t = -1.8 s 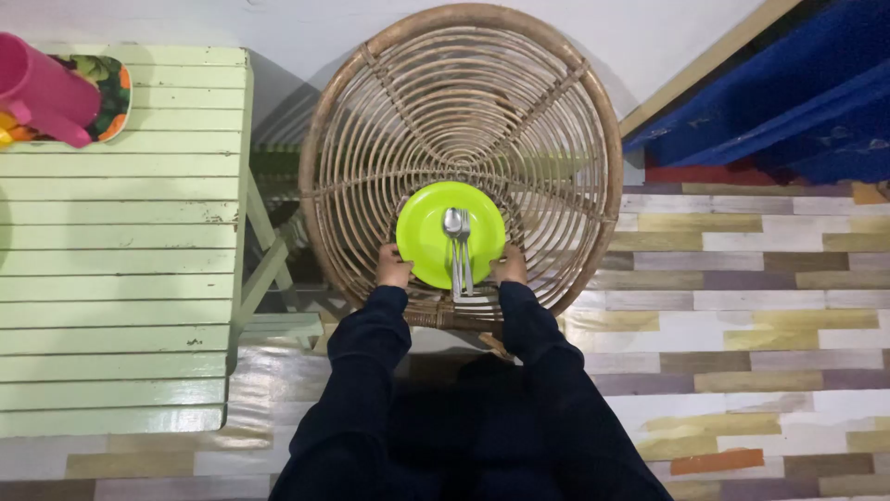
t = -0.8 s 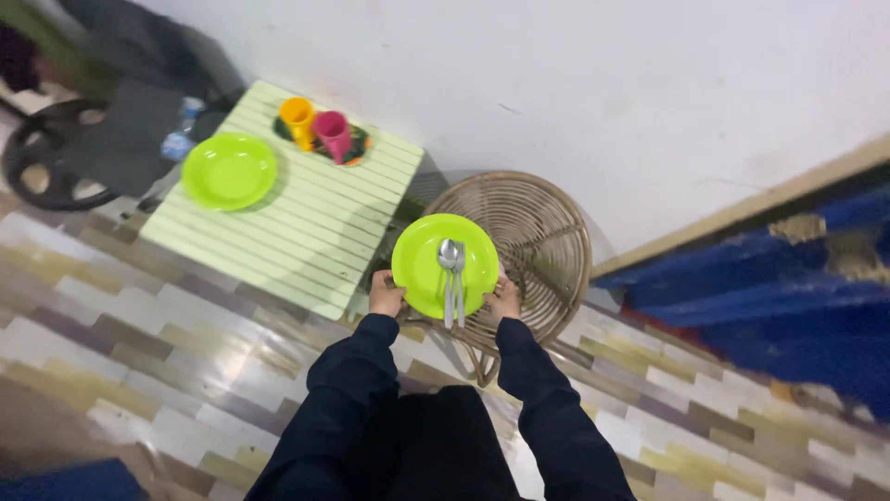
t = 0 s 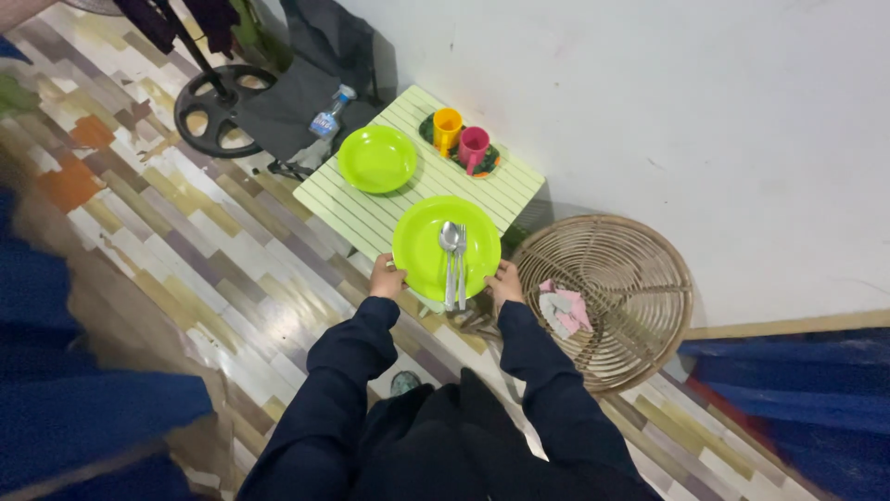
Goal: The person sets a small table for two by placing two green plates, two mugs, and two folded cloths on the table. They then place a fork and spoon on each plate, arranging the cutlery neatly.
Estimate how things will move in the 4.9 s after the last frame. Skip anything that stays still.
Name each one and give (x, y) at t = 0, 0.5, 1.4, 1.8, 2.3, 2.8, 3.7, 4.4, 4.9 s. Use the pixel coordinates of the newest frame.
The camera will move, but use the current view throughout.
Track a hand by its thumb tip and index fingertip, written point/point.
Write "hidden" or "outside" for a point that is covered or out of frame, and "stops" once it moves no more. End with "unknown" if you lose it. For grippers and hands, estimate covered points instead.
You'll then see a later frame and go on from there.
green plastic plate: (446, 248) (442, 236) (442, 226) stops
bunch of metal spoons and forks: (453, 259) (451, 246) (450, 235) stops
pink and grey cloth: (567, 308) (567, 308) (567, 308) (567, 308) (567, 308) (567, 308) (567, 308) (567, 308) (543, 319)
pink and grey cloth: (559, 315) (559, 315) (559, 315) (559, 315) (559, 315) (559, 315) (559, 315) (559, 315) (541, 320)
left hand: (406, 270)/(398, 252) (407, 261)/(398, 247) (416, 257)/(408, 249) (417, 255)/(408, 247) (417, 249)/(394, 242) (436, 255)/(432, 255) (528, 334)/(524, 327) (518, 333)/(518, 326) (516, 330)/(518, 326)
right hand: (485, 275)/(495, 256) (481, 255)/(489, 236) (474, 238)/(479, 224) (474, 238)/(479, 223) (485, 242)/(501, 226) (505, 274)/(517, 264) (567, 356)/(572, 351) (535, 347)/(545, 333) (537, 340)/(541, 328)

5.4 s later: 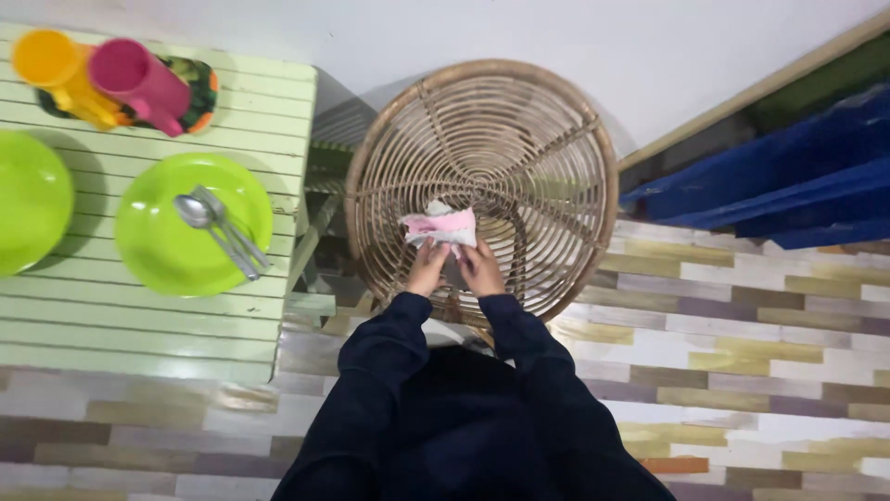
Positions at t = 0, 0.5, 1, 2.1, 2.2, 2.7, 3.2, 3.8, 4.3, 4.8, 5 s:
pink and grey cloth: (444, 224) (397, 232) (269, 304) (177, 305) (180, 295) (157, 313) (98, 326) (69, 320) outside outside outside
pink and grey cloth: (434, 227) (373, 220) (226, 323) (30, 447) (57, 429) (60, 412) (35, 403) (38, 333) (0, 338) stops
left hand: (444, 248)/(433, 240) (392, 246)/(388, 227) (251, 333)/(256, 289) outside (21, 452)/(20, 397) (32, 424)/(23, 406) outside outside outside outside outside
right hand: (461, 262)/(460, 243) (444, 257)/(442, 233) (294, 316)/(297, 262) (164, 280)/(142, 255) (167, 264)/(143, 241) (140, 280)/(127, 249) (114, 326)/(130, 294) (90, 314)/(102, 292) outside outside outside

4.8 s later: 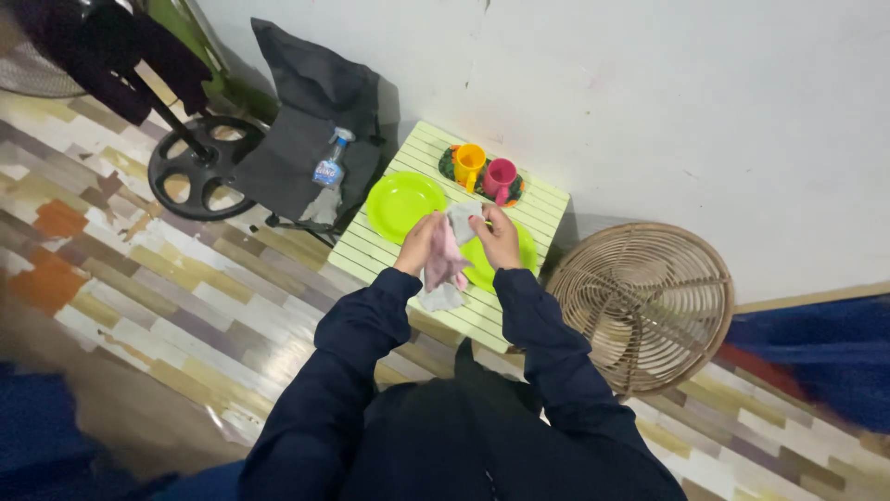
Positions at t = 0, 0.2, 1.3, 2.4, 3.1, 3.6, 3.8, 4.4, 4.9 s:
pink and grey cloth: (451, 244) (425, 242) (390, 234) (405, 200) (439, 198) (438, 221) (433, 211) (420, 205) (403, 208)
left hand: (434, 218)/(443, 219) (421, 227)/(421, 229) (365, 207)/(378, 201) (395, 188)/(410, 187) (402, 197)/(410, 183) (392, 192)/(430, 198) (368, 183)/(422, 181) (394, 195)/(405, 182) (376, 187)/(410, 191)
right hand: (473, 220)/(480, 225) (443, 216)/(451, 223) (421, 213)/(440, 191) (425, 228)/(423, 215) (488, 200)/(493, 186) (445, 220)/(439, 213) (444, 224)/(444, 213) (443, 203)/(443, 201) (410, 212)/(420, 203)

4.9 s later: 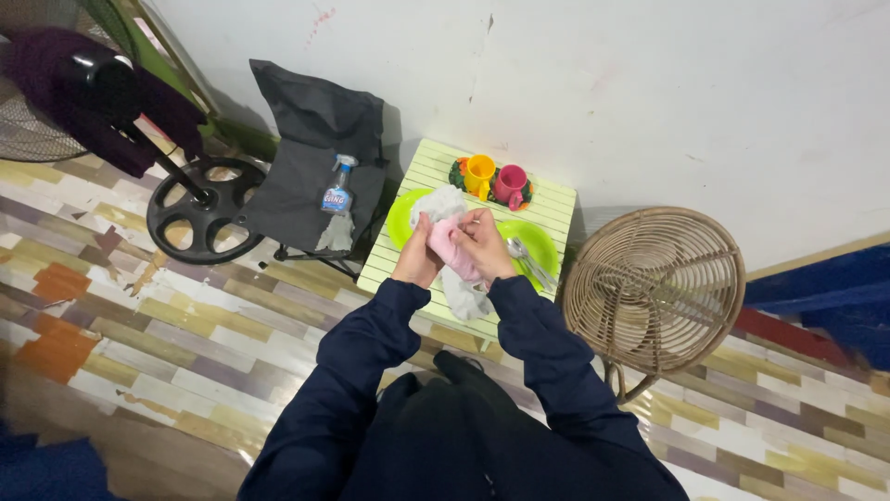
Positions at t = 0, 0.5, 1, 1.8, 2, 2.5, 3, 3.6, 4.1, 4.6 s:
pink and grey cloth: (448, 231) (434, 224) (444, 222) (467, 216) (472, 224) (467, 233) (461, 235) (417, 246) (413, 258) (420, 231)
left hand: (420, 214)/(451, 213) (395, 215)/(439, 217) (433, 221)/(436, 205) (458, 219)/(452, 195) (460, 218)/(459, 199) (446, 205)/(446, 201) (416, 212)/(419, 212) (419, 244)/(419, 239) (414, 253)/(415, 246) (417, 234)/(414, 227)
right hand: (456, 234)/(464, 223) (430, 264)/(441, 233) (454, 238)/(456, 223) (471, 232)/(471, 219) (477, 228)/(481, 220) (474, 237)/(473, 232) (482, 235)/(481, 233) (441, 250)/(445, 247) (434, 272)/(436, 264) (436, 249)/(442, 242)

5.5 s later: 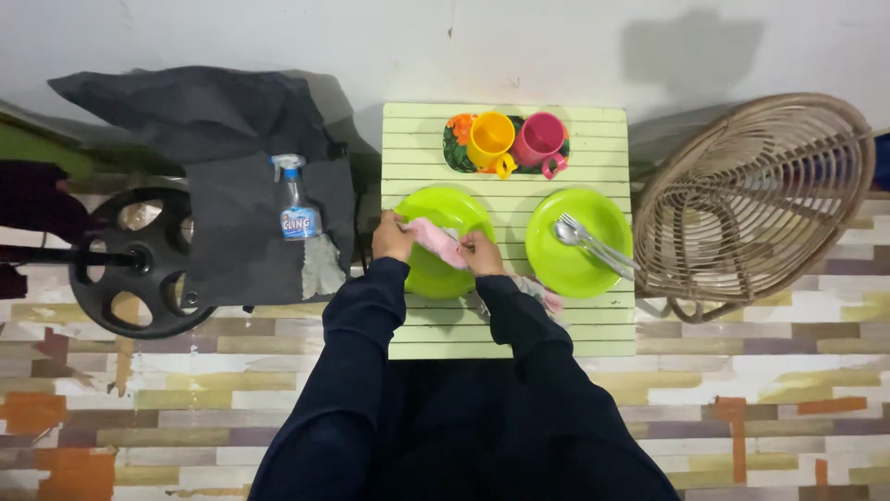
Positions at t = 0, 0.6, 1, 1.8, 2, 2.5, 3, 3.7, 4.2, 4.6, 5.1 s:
pink and grey cloth: (533, 296) (533, 296) (533, 296) (524, 322) (516, 320) (515, 318) (491, 321) (453, 401) (483, 389) (516, 397) (573, 342)
left hand: (413, 230)/(398, 219) (432, 261)/(445, 240) (430, 269)/(451, 243) (494, 344)/(495, 322) (497, 350)/(495, 326) (502, 346)/(493, 325) (455, 292)/(478, 306) (449, 368)/(456, 355) (460, 364)/(446, 335) (456, 333)/(471, 329) (495, 304)/(501, 292)
right hand: (457, 245)/(463, 237) (459, 262)/(454, 247) (466, 274)/(460, 255) (548, 331)/(550, 319) (534, 347)/(527, 319) (528, 322)/(531, 299) (484, 364)/(481, 349) (461, 377)/(469, 342) (507, 356)/(511, 319) (554, 354)/(543, 325) (611, 306)/(602, 290)

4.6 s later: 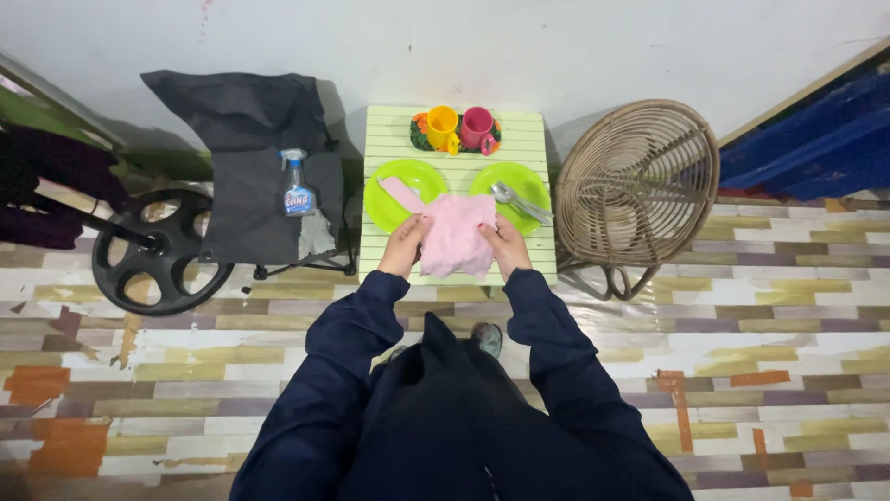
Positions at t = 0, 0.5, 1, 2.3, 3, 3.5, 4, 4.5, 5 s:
pink and grey cloth: (458, 235) (488, 217) (470, 209) (450, 207) (455, 206) (458, 201) (463, 202) (461, 206) (469, 201)
left hand: (424, 223)/(433, 224) (449, 216)/(455, 217) (440, 190)/(461, 187) (422, 191)/(443, 189) (420, 186)/(446, 184) (423, 177)/(450, 176) (441, 186)/(456, 185) (458, 203)/(457, 178) (459, 192)/(459, 193)
right hand: (482, 226)/(476, 215) (515, 202)/(511, 197) (489, 239)/(479, 224) (491, 201)/(478, 189) (487, 201)/(487, 182) (482, 207)/(489, 181) (488, 212)/(494, 197) (491, 210)/(492, 197) (480, 217)/(485, 196)

